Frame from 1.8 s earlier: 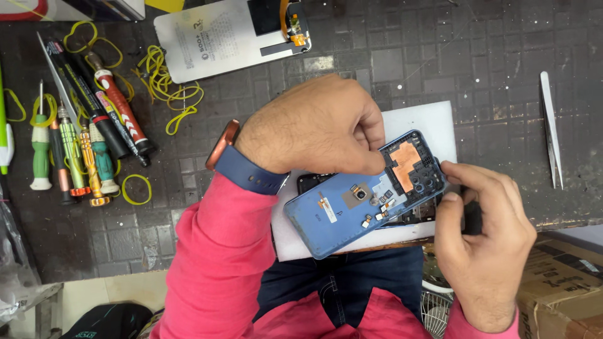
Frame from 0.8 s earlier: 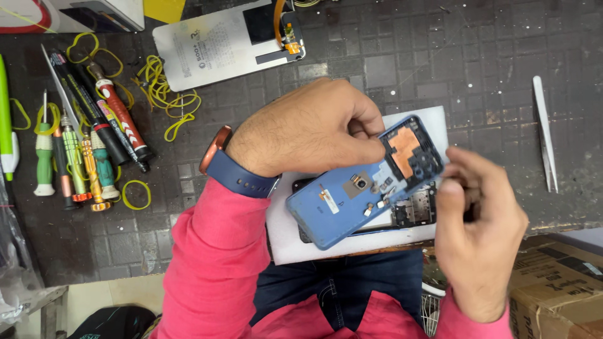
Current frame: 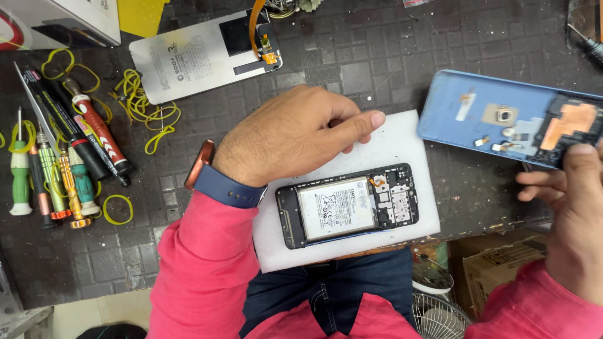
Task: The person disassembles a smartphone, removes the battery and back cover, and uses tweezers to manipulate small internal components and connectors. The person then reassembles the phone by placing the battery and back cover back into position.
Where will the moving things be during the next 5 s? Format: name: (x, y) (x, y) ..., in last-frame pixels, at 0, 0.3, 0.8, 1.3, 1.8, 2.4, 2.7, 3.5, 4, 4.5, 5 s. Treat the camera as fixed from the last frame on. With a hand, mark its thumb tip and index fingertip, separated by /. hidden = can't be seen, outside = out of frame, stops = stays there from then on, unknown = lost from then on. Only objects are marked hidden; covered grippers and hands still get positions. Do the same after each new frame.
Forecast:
blue phone back cover: (516, 121) (539, 107) (484, 142) (513, 146) (577, 126) (575, 137) (447, 215) (396, 225) (407, 218) (400, 226) (410, 216)
silver metal tweezers: (526, 167) (526, 167) (526, 167) (526, 167) (526, 167) (526, 167) (526, 167) (526, 167) (516, 129) (577, 135) (496, 241)
bunch of small camera modules: (504, 137) (506, 125) (492, 127) (475, 130) stops
tiny orange flex connector: (465, 98) (456, 98) (443, 99) (429, 100) stops
left hand: (380, 121)/(358, 142) (381, 121)/(357, 140) (376, 117)/(355, 138) (372, 120)/(355, 137) (374, 123)/(353, 141) (386, 99)/(362, 135) (406, 141)/(406, 145) (433, 196)/(453, 222) (440, 125)/(499, 157) (416, 90)/(489, 170) (409, 84)/(471, 143)
right hand: (582, 146)/(557, 144) (589, 178)/(557, 183) (524, 188)/(540, 187) (536, 196)/(550, 204) (579, 190)/(554, 197) (602, 204)/(576, 204) (548, 184)/(526, 189) (469, 159)/(458, 150) (538, 161)/(543, 168) (583, 168)/(580, 169) (534, 250)/(535, 242)

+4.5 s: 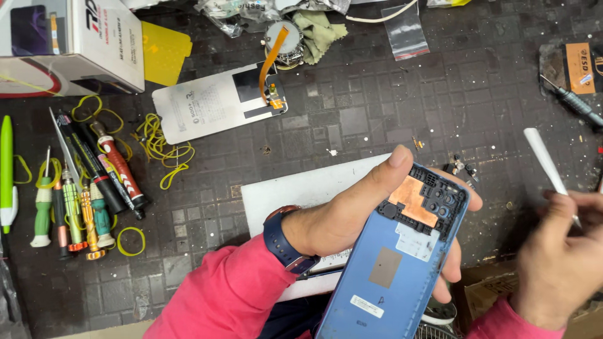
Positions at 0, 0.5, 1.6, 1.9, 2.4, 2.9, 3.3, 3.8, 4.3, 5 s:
blue phone back cover: (396, 262) (404, 253) (407, 257) (401, 250) (397, 243) (399, 245) (406, 243) (399, 237) (405, 239) (404, 238)
silver metal tweezers: (551, 174) (492, 275) (444, 267) (432, 255) (412, 271) (434, 271) (434, 256) (414, 236) (438, 264) (461, 266)
left hand: (401, 146)/(471, 210) (396, 141)/(455, 186) (392, 145)/(446, 191) (385, 144)/(436, 181) (372, 133)/(432, 170) (366, 133)/(428, 165) (382, 146)/(430, 164) (386, 149)/(419, 155) (392, 151)/(427, 158) (382, 146)/(428, 154)
right hand: (561, 204)/(559, 205) (529, 283)/(529, 274) (510, 310)/(466, 281) (477, 279)/(436, 249) (423, 285)/(416, 270) (444, 280)/(443, 255) (453, 290)/(437, 263) (412, 264)/(435, 300) (432, 267)/(467, 281) (451, 266)/(488, 278)

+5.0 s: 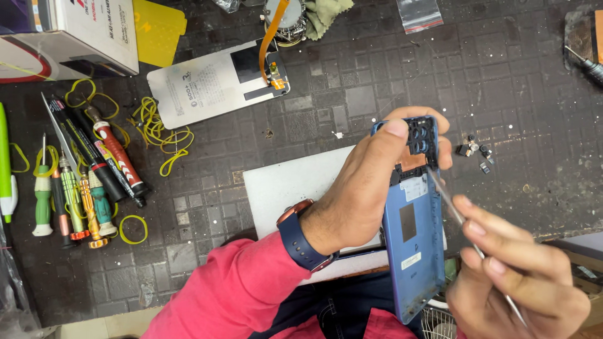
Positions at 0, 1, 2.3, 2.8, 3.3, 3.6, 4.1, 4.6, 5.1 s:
blue phone back cover: (414, 218) (416, 221) (429, 233) (426, 232) (420, 227) (418, 213) (416, 214) stops
silver metal tweezers: (476, 247) (455, 211) (480, 225) (458, 225) (433, 229) (434, 235) (407, 237) (396, 237) (402, 237)
left hand: (392, 119)/(442, 129) (395, 122)/(449, 137) (405, 145)/(450, 151) (389, 115)/(446, 151) (377, 113)/(439, 142) (388, 119)/(437, 128) (379, 119)/(451, 138) (367, 115)/(447, 142) (378, 125)/(450, 146)
right hand: (461, 248)/(501, 260) (446, 227)/(458, 254) (465, 234)/(485, 235) (466, 252)/(489, 264) (455, 275)/(469, 281) (448, 270)/(442, 278) (417, 281)/(414, 261) (389, 270)/(416, 300) (396, 257)/(413, 285)

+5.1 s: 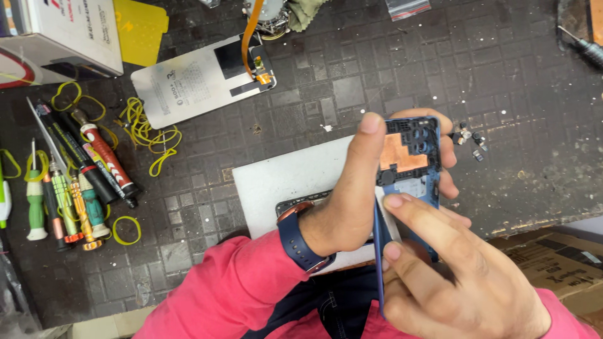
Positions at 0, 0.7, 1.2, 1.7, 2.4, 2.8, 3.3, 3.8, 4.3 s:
blue phone back cover: (405, 209) (409, 215) (407, 207) (419, 237) (441, 251) (428, 263) (425, 266) (430, 271) (415, 272)
silver metal tweezers: (394, 231) (433, 205) (441, 229) (553, 260) (545, 270) (524, 286) (573, 285) (571, 285) (500, 280)
left hand: (363, 116)/(441, 135) (379, 120)/(438, 131) (415, 134)/(443, 127) (417, 200)/(474, 175) (416, 289)/(457, 203) (399, 273)/(452, 208) (380, 285)/(445, 210) outside/(442, 220) (384, 317)/(441, 221)
right hand: (388, 252)/(405, 280) (418, 219)/(418, 240) (415, 230)/(423, 238) (538, 260)/(562, 270) outside/(596, 300) (602, 323)/(589, 300) (602, 294)/outside (595, 302)/(596, 307) (528, 307)/(522, 287)

